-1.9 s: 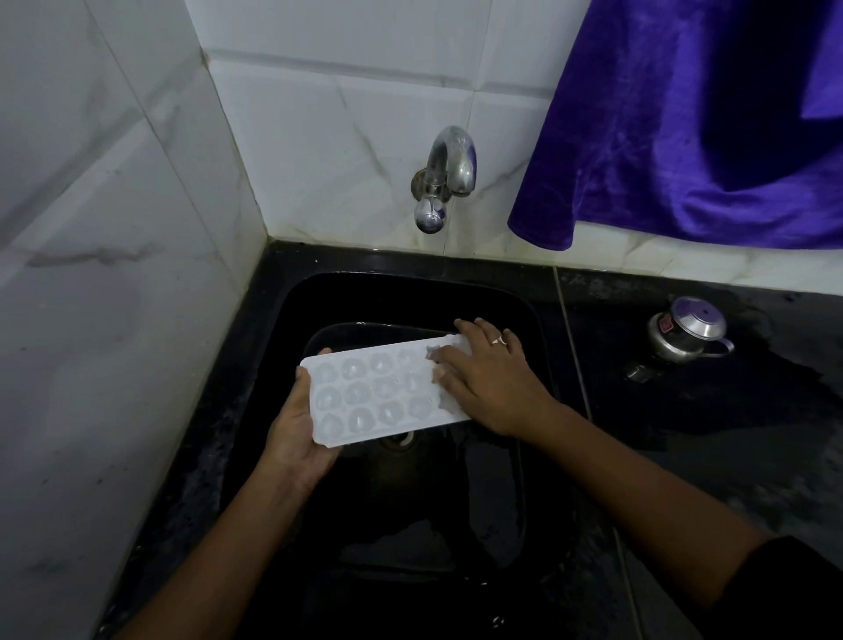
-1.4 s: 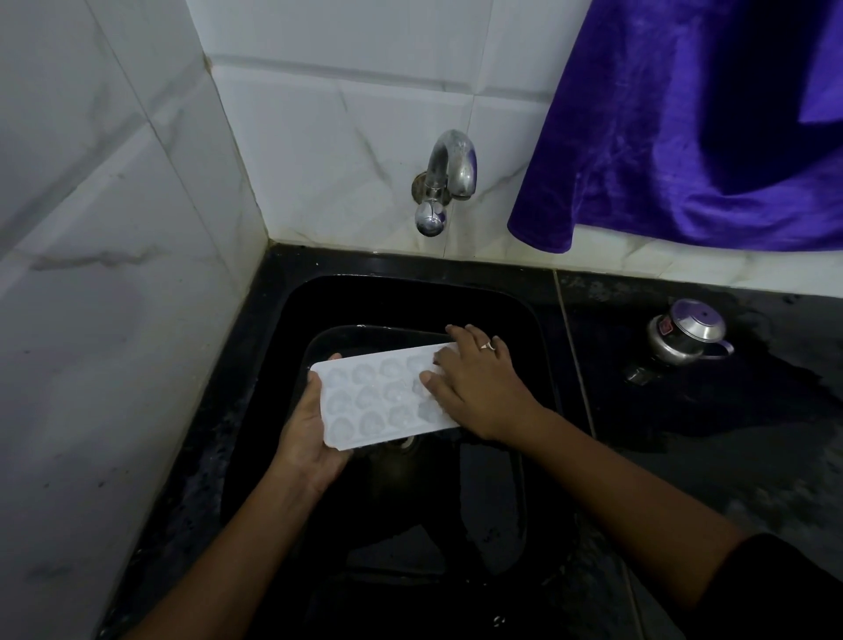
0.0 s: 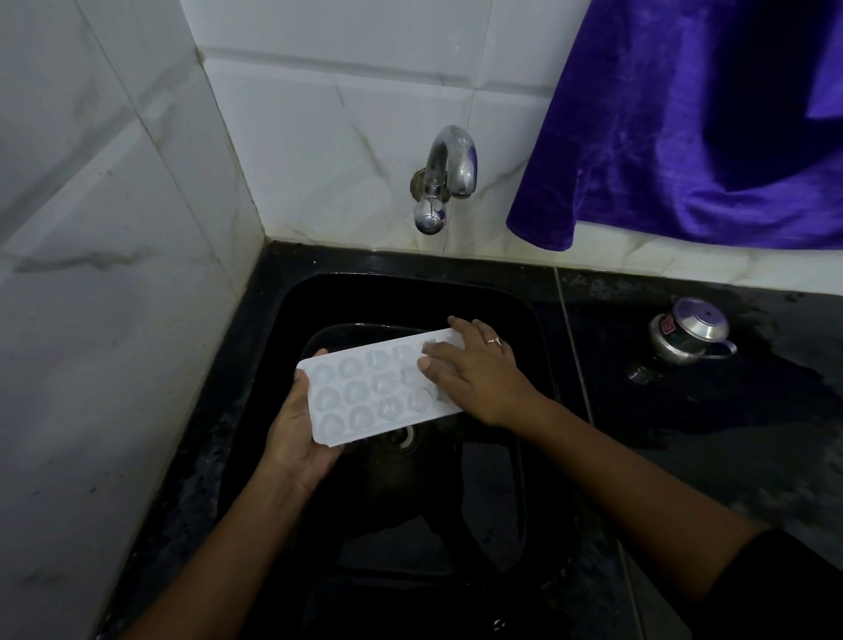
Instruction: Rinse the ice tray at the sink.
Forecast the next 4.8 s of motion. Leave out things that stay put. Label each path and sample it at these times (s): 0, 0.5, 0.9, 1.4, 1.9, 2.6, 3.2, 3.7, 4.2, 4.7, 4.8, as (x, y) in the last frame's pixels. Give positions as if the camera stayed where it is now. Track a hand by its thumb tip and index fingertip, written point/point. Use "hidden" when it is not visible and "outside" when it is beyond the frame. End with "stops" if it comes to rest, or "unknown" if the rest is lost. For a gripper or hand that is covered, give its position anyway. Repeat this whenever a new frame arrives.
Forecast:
white plastic ice tray: (396, 384) (409, 388) (401, 391) (410, 392) (403, 395) (413, 387) (418, 388) (424, 395) (421, 400) (414, 392) (410, 395)
left hand: (311, 367)/(345, 350) (325, 363)/(368, 361) (323, 365)/(365, 364) (322, 364)/(366, 356) (324, 368)/(363, 363) (327, 360)/(366, 350) (331, 361)/(370, 350) (339, 365)/(381, 360) (336, 368)/(379, 358) (328, 367)/(368, 358) (331, 367)/(373, 362)
right hand: (427, 359)/(424, 354) (422, 364)/(431, 361) (426, 368)/(427, 362) (424, 369)/(434, 366) (430, 367)/(435, 367) (437, 366)/(440, 358) (423, 378)/(422, 363) (422, 372)/(425, 369) (417, 361)/(426, 374) (413, 377)/(413, 371) (421, 370)/(417, 369)

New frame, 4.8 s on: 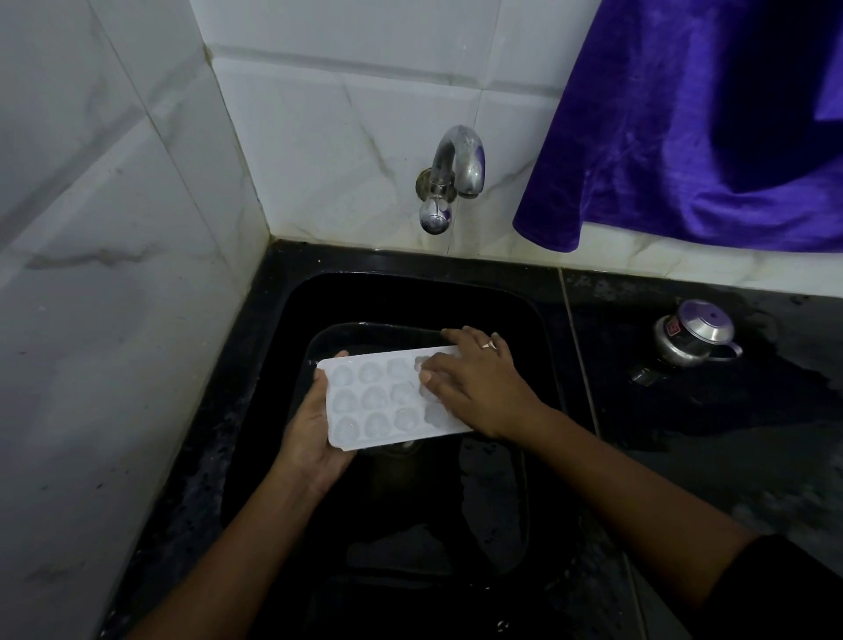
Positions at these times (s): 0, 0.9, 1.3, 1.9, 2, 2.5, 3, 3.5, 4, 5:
right hand: (427, 370)/(422, 369) (423, 376)/(421, 363) (423, 363)/(426, 378) (425, 374)/(424, 372) (418, 373)/(425, 373) (423, 377)/(425, 376) (415, 377)/(423, 382) (416, 381)/(425, 377) (410, 389)/(408, 380) (412, 382)/(410, 375)

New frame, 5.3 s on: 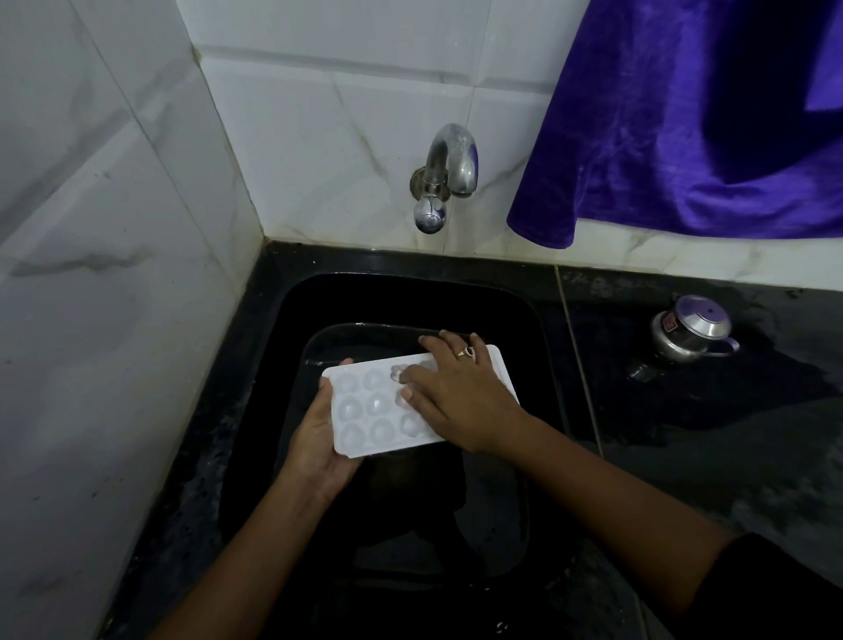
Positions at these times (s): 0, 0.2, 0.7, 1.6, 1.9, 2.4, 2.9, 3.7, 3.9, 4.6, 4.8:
white plastic ice tray: (421, 400) (429, 401) (434, 401) (432, 402) (436, 405) (428, 401) (428, 408) (444, 406) (436, 406) (443, 406) (443, 408)
right hand: (407, 383)/(407, 377) (403, 390)/(403, 378) (405, 381)/(410, 376) (402, 379)/(408, 382) (396, 382)/(415, 382) (404, 391)/(413, 384) (401, 388)/(404, 391) (380, 396)/(390, 387) (386, 389)/(389, 384) stops

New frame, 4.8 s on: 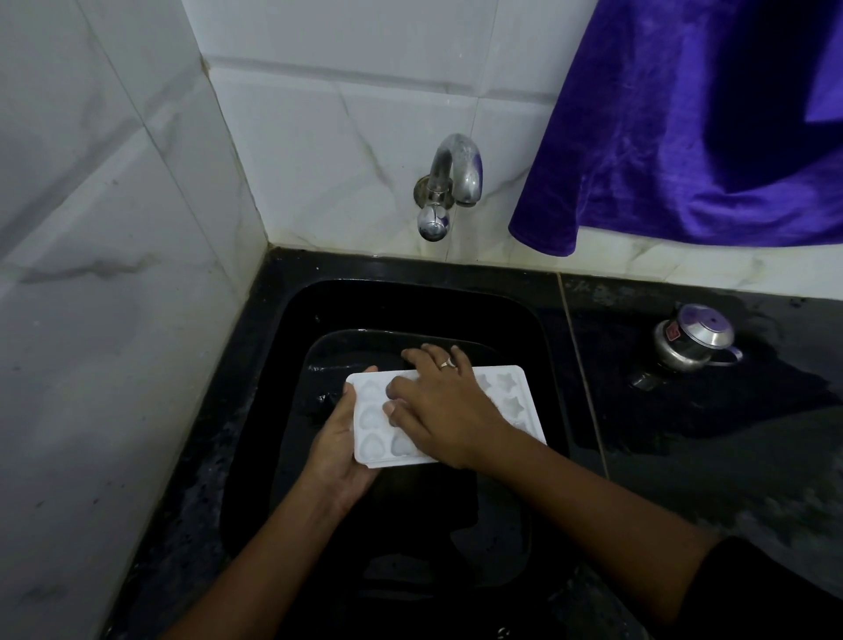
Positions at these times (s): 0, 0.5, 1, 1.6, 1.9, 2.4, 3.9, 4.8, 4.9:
left hand: (356, 381)/(397, 377) (355, 381)/(403, 384) (364, 379)/(397, 379) (354, 385)/(398, 387) (358, 390)/(395, 396) (354, 388)/(396, 390) (362, 397)/(408, 405) unknown
right hand: (391, 401)/(395, 396) (387, 395)/(394, 393) (388, 404)/(393, 399) (384, 399)/(392, 397) (389, 401)/(394, 400) (383, 405)/(391, 403) (372, 413)/(379, 409) stops

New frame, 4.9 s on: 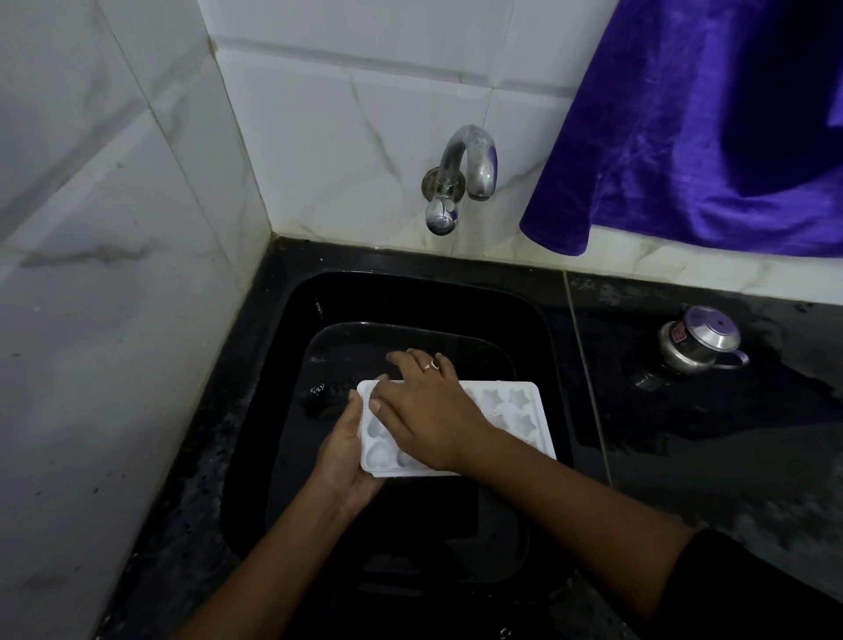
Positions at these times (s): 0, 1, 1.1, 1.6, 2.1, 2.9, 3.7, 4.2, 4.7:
white plastic ice tray: (454, 428) (446, 419) (438, 418) (427, 420) (396, 409) (402, 404) (392, 393) (400, 400) (399, 399)
left hand: (358, 390)/(397, 398) (347, 387)/(389, 396) (343, 389)/(389, 396) (323, 383)/(372, 392) (293, 369)/(348, 373) (301, 362)/(350, 370) (293, 358)/(348, 365) (302, 358)/(355, 369) (301, 361)/(353, 368)
right hand: (377, 401)/(382, 400) (367, 403)/(368, 393) (367, 405)/(367, 394) (336, 400)/(345, 393) (311, 394)/(326, 383) (300, 383)/(322, 378) (307, 414)/(312, 397) (311, 407)/(322, 403) (311, 404)/(318, 401)

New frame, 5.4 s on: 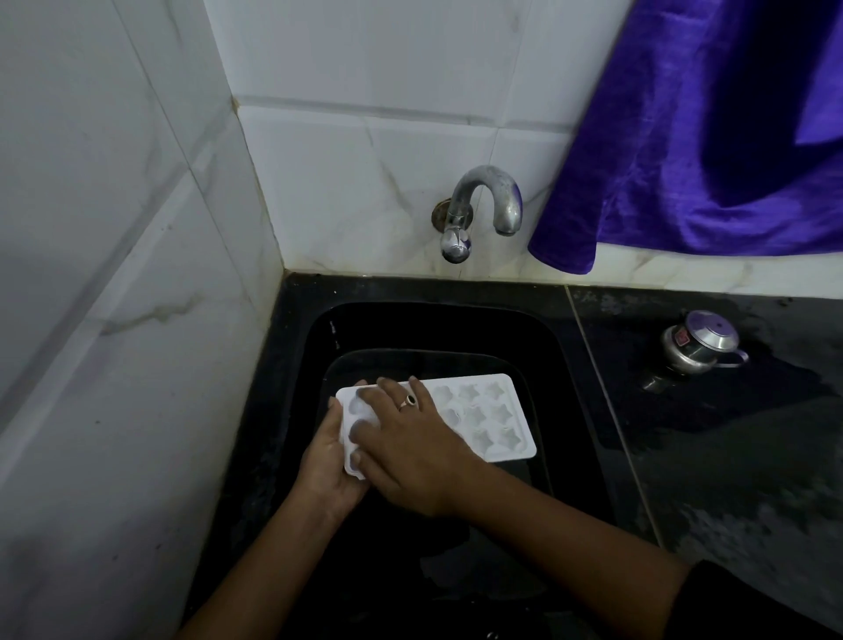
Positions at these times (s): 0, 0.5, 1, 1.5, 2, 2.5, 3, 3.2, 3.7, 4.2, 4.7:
white plastic ice tray: (436, 425) (439, 427) (443, 427) (438, 428) (437, 426) (442, 430) (427, 426) (425, 425) (462, 436) (473, 430) (464, 425)
left hand: (338, 397)/(387, 403) (346, 396)/(395, 400) (349, 398)/(397, 405) (347, 398)/(395, 403) (344, 398)/(392, 403) (342, 401)/(390, 407) (325, 400)/(381, 399) (322, 403)/(364, 396) (360, 414)/(405, 402) (376, 411)/(409, 401) (371, 407)/(400, 400)
right hand: (358, 446)/(364, 438) (367, 444)/(366, 436) (369, 434)/(367, 433) (369, 443)/(364, 436) (363, 449)/(365, 444) (363, 451)/(369, 444) (379, 457)/(358, 422) (395, 451)/(379, 427) (414, 458)/(418, 448) (445, 450)/(437, 440) (441, 444)/(427, 434)

